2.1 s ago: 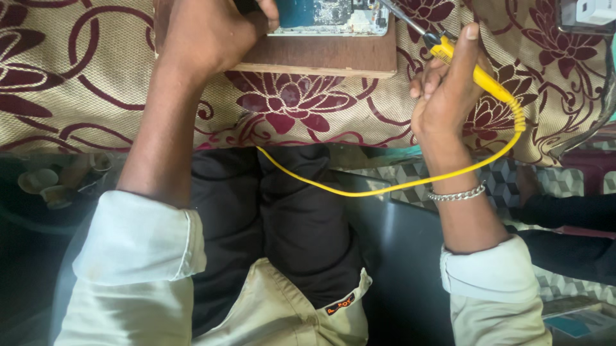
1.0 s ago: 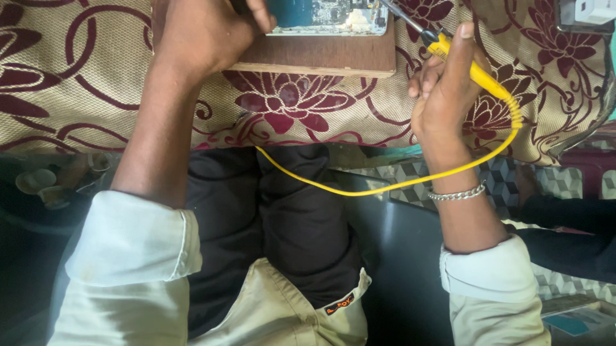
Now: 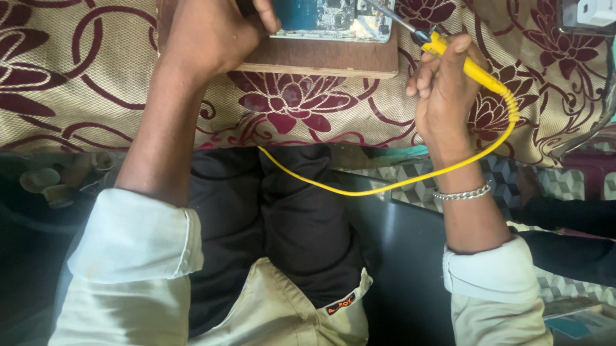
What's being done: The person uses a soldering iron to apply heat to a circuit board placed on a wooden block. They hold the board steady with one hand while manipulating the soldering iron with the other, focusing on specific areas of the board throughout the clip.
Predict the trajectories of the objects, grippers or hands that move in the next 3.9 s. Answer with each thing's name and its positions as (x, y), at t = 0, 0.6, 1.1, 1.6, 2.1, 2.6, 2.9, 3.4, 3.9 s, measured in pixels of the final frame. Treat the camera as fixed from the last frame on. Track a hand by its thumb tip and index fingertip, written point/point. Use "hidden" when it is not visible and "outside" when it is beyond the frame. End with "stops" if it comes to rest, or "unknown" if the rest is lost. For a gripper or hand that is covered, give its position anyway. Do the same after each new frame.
right hand: (469, 46)/(441, 53) (494, 40)/(442, 59) (490, 36)/(448, 47) (485, 37)/(452, 50) (480, 38)/(455, 38) (477, 39)/(452, 49) (484, 44)/(449, 41) (474, 47)/(442, 49) (491, 36)/(459, 39)

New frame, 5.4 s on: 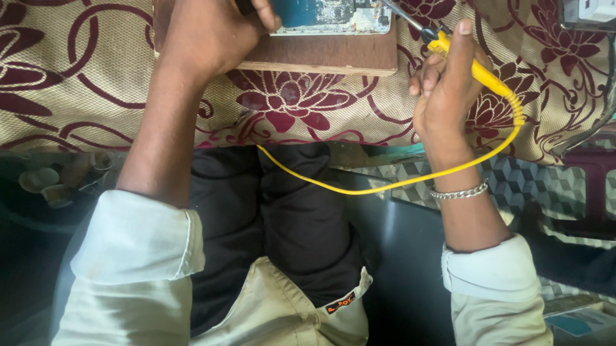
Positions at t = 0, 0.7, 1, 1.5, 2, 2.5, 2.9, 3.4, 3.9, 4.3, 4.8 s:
yellow soldering iron: (444, 46) (440, 43) (441, 45) (441, 40) (433, 44) (435, 44) (446, 45) (448, 46) (448, 47) (448, 49) (457, 62)
white phone frame with blue circuit board: (326, 12) (326, 12) (325, 12) (326, 12) (326, 14) (326, 12) (326, 12) (326, 12) (327, 12) (328, 12) outside
right hand: (471, 29)/(448, 53) (469, 28)/(445, 54) (477, 36)/(445, 49) (469, 44)/(432, 51) (456, 51)/(432, 47) (458, 38)/(437, 46) (480, 37)/(448, 50) (482, 33)/(453, 53) (483, 35)/(449, 54) (483, 37)/(450, 60) (439, 62)/(452, 48)

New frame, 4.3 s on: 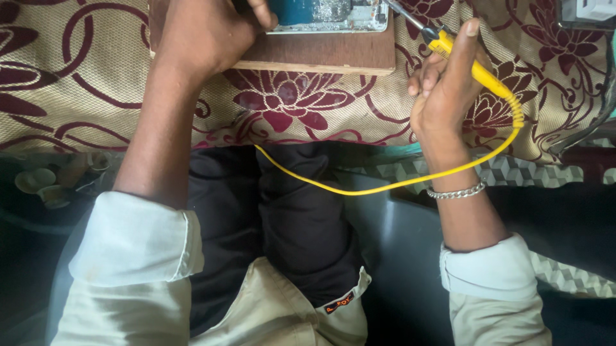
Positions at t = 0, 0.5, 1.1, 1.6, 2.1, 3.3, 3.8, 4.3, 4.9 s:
yellow soldering iron: (445, 45) (454, 58) (466, 76) (474, 46) (473, 32) (487, 41) (483, 37) (476, 33) (476, 25)
white phone frame with blue circuit board: (322, 12) outside (328, 26) outside outside outside stops
left hand: (246, 18)/(269, 16) (255, 21)/(266, 19) (249, 69)/(268, 61) (243, 20)/(262, 8) (243, 3)/outside outside outside outside outside
right hand: (478, 32)/(447, 56) (436, 59)/(448, 45) (493, 57)/(471, 85) (509, 22)/(473, 59) (515, 26)/(471, 33) (505, 26)/(494, 35) (505, 17)/(488, 36) (498, 14)/(475, 41) (504, 10)/(469, 40)

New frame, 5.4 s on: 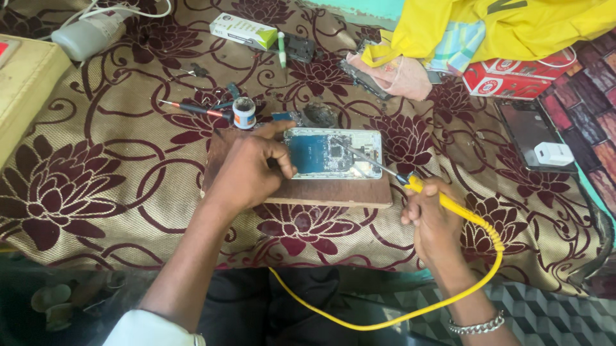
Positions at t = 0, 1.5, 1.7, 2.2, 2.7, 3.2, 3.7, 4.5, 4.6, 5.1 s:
yellow soldering iron: (419, 185) (425, 198) (423, 197) (425, 199) (419, 197) (421, 195) (424, 198) (415, 198) stops
left hand: (276, 177)/(289, 174) (283, 171)/(291, 164) (292, 166)/(294, 154) (290, 164)/(295, 148) (292, 165)/(294, 125) (293, 165)/(296, 133) (305, 186)/(303, 145) (300, 182)/(305, 154) (301, 182)/(306, 155) (300, 183)/(305, 160)
right hand: (433, 186)/(417, 194) (436, 184)/(431, 200) (433, 186)/(427, 198) (433, 187)/(430, 199) (428, 186)/(425, 207) (430, 185)/(423, 200) (431, 186)/(430, 201) (418, 190)/(418, 213) stops

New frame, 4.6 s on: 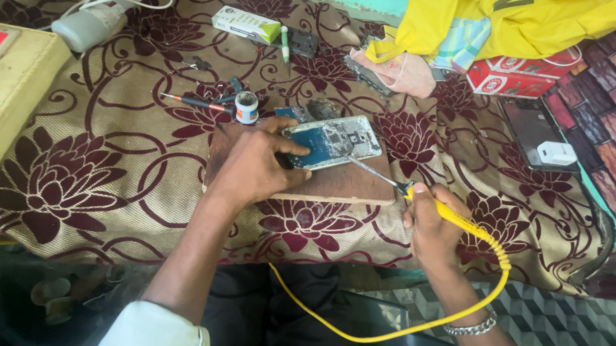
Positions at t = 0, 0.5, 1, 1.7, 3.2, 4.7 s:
yellow soldering iron: (416, 195) (415, 194) (405, 199) (399, 206) (396, 205) (378, 216)
left hand: (302, 177)/(307, 150) (302, 178)/(306, 155) (299, 177)/(300, 162) (300, 178)/(299, 135) (311, 184)/(305, 157) (304, 183)/(305, 159)
right hand: (420, 187)/(417, 208) (420, 186)/(419, 209) (406, 193)/(408, 211) (400, 204)/(406, 225) (394, 200)/(402, 222) (370, 213)/(386, 230)

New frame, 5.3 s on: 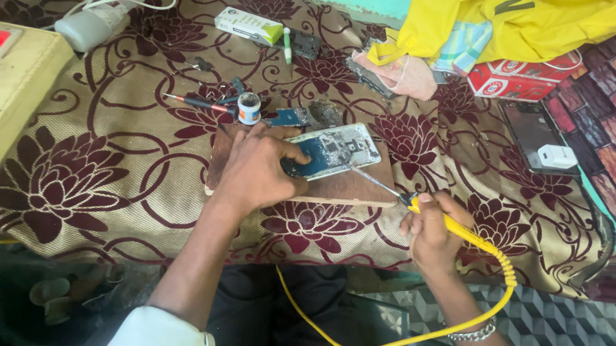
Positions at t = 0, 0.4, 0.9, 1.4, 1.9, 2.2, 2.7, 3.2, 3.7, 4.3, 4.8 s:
yellow soldering iron: (420, 206) (406, 176) (375, 113) (375, 109) (374, 114) (369, 113) (372, 115) (357, 118) (349, 126) stops
right hand: (426, 197)/(425, 221) (410, 171)/(407, 193) (365, 104)/(385, 126) (362, 104)/(383, 124) (363, 108)/(375, 126) (359, 112)/(374, 126) (362, 114)/(374, 126) (343, 121)/(362, 123) (338, 132)/(362, 136) stops

